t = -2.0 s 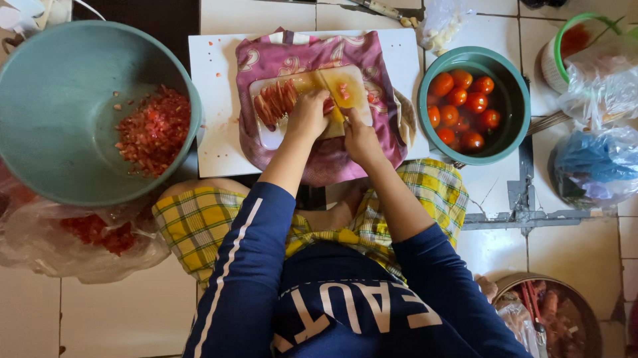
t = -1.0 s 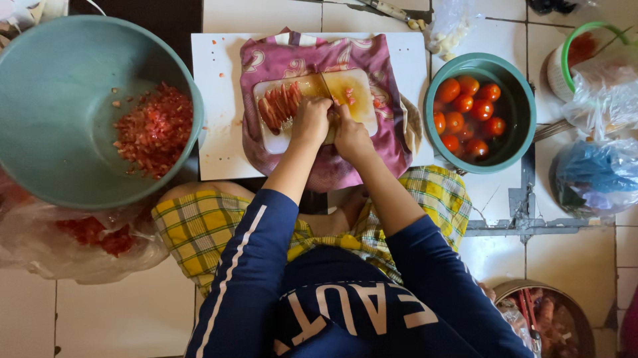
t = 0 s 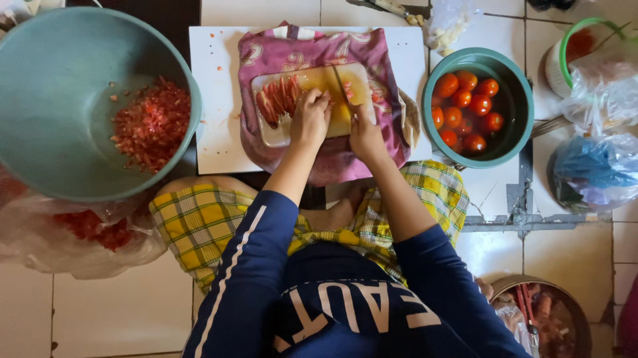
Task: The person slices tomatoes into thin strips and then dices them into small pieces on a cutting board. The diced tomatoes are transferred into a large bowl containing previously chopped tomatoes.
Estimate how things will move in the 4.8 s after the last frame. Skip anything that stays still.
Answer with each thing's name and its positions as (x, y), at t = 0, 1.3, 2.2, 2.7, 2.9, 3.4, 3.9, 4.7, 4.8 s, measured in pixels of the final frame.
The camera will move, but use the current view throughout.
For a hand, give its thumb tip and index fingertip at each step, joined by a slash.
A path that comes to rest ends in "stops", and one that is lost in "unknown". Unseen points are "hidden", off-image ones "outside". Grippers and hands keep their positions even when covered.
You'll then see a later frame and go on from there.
kitchen knife: (344, 93) (335, 98) (327, 94) (332, 102) (336, 98) (325, 98) (323, 100) (329, 99) (329, 100)
right hand: (353, 119)/(348, 108) (347, 128)/(340, 116) (335, 120)/(330, 108) (346, 134)/(339, 119) (348, 131)/(341, 118) (338, 128)/(331, 117) (342, 136)/(332, 119) (343, 129)/(336, 118) (342, 129)/(335, 117)

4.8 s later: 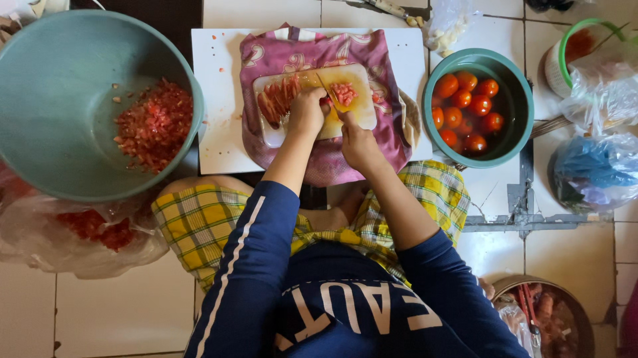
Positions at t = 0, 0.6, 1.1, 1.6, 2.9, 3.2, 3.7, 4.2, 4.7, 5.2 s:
kitchen knife: (330, 99) (325, 94) (337, 94) (328, 98) (323, 95) (325, 95) (315, 101) (330, 96) stops
bunch of tomato strips: (289, 89) (289, 89) (289, 89) (289, 89) (289, 89) (289, 89) (294, 94) (297, 92) (317, 101) (320, 98)
left hand: (328, 107)/(326, 101) (325, 102)/(325, 99) (326, 102)/(325, 99) (325, 99)/(324, 104) (315, 95)/(319, 95) (317, 90)/(319, 92) (283, 81)/(286, 75) (303, 98)/(290, 82) (310, 106)/(310, 99) (324, 97)/(316, 103)
right hand: (343, 128)/(336, 116) (338, 122)/(333, 113) (345, 119)/(339, 107) (340, 125)/(333, 115) (333, 124)/(327, 114) (339, 121)/(335, 108) (321, 130)/(316, 114) (337, 125)/(333, 111) (339, 124)/(335, 109) (337, 127)/(329, 112)

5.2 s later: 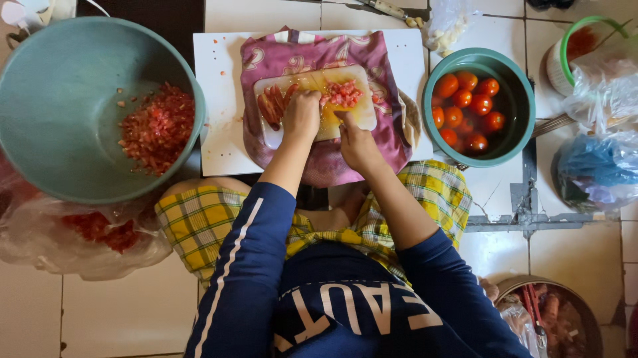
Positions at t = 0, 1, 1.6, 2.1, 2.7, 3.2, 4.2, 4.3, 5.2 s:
kitchen knife: (332, 101) (332, 98) (321, 99) (324, 98) (321, 99) (318, 97) (321, 97) (320, 98) (327, 99)

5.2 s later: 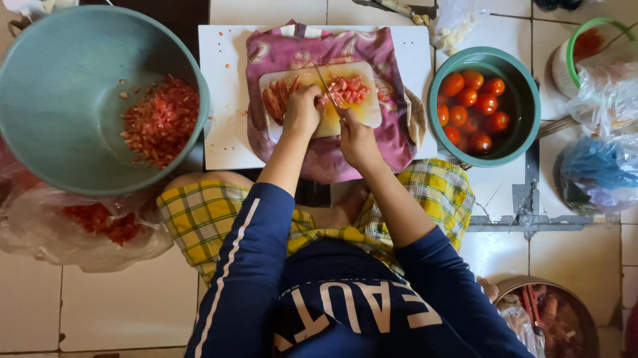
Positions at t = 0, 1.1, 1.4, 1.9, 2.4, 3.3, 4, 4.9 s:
kitchen knife: (330, 94) (329, 93) (324, 98) (317, 89) (328, 98) (316, 95) (334, 88) (331, 92)
bunch of tomato strips: (280, 93) (280, 93) (280, 93) (280, 93) (280, 93) (295, 97) (318, 103) (319, 100)
left hand: (322, 102)/(320, 98) (320, 103)/(322, 101) (320, 102)/(319, 99) (320, 102)/(320, 99) (317, 104)/(320, 103) (301, 117)/(298, 83) (321, 114)/(315, 95) (312, 118)/(313, 92)
right hand: (341, 123)/(334, 111) (340, 123)/(334, 112) (338, 127)/(331, 117) (328, 118)/(321, 107) (342, 126)/(335, 116) (327, 122)/(322, 115) (347, 113)/(339, 107) (340, 122)/(335, 109)

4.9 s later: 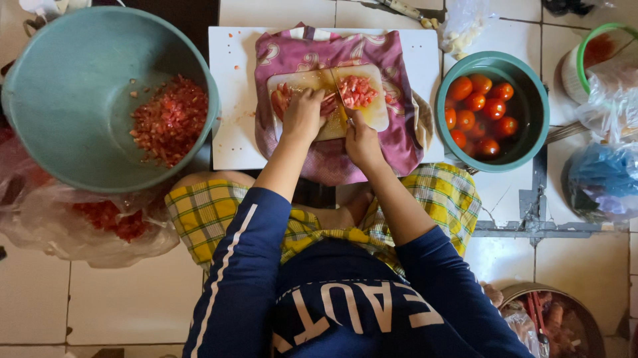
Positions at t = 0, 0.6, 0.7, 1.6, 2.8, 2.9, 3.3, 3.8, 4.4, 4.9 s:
kitchen knife: (340, 94) (329, 96) (329, 96) (336, 95) (331, 101) (332, 101) (328, 94) (325, 94) (326, 100) (338, 94)
left hand: (320, 120)/(322, 94) (326, 106)/(321, 100) (328, 106)/(322, 102) (329, 105)/(331, 103) (323, 103)/(324, 99) (322, 104)/(326, 100) (326, 110)/(324, 103) (326, 111)/(329, 103) (324, 108)/(324, 103) (329, 111)/(326, 103)
right hand: (348, 125)/(343, 112) (343, 129)/(337, 117) (342, 128)/(335, 115) (346, 122)/(339, 113) (343, 130)/(337, 121) (345, 128)/(338, 118) (340, 122)/(334, 109) (336, 120)/(329, 107) (343, 132)/(335, 119) (349, 125)/(342, 112)

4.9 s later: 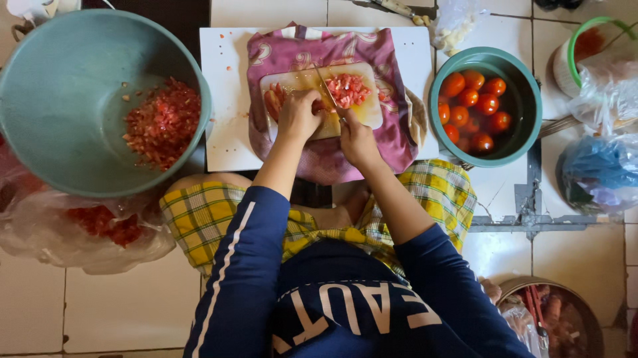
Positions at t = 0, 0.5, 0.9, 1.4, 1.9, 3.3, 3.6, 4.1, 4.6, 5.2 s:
kitchen knife: (329, 93) (316, 97) (316, 97) (324, 94) (311, 97) (310, 96) (306, 97) (329, 92) (326, 98) (369, 91)
left hand: (321, 110)/(318, 102) (316, 108)/(317, 103) (313, 105)/(313, 103) (314, 112)/(314, 100) (308, 106)/(313, 103) (304, 107)/(311, 109) (305, 106)/(310, 106) (308, 99)/(313, 98) (299, 101)/(299, 93) (340, 80)/(341, 68)
right hand: (341, 124)/(334, 111) (330, 125)/(325, 117) (330, 126)/(322, 116) (339, 124)/(333, 112) (327, 127)/(319, 116) (324, 123)/(318, 118) (322, 124)/(313, 114) (337, 121)/(331, 110) (336, 122)/(331, 114) (374, 117)/(372, 104)

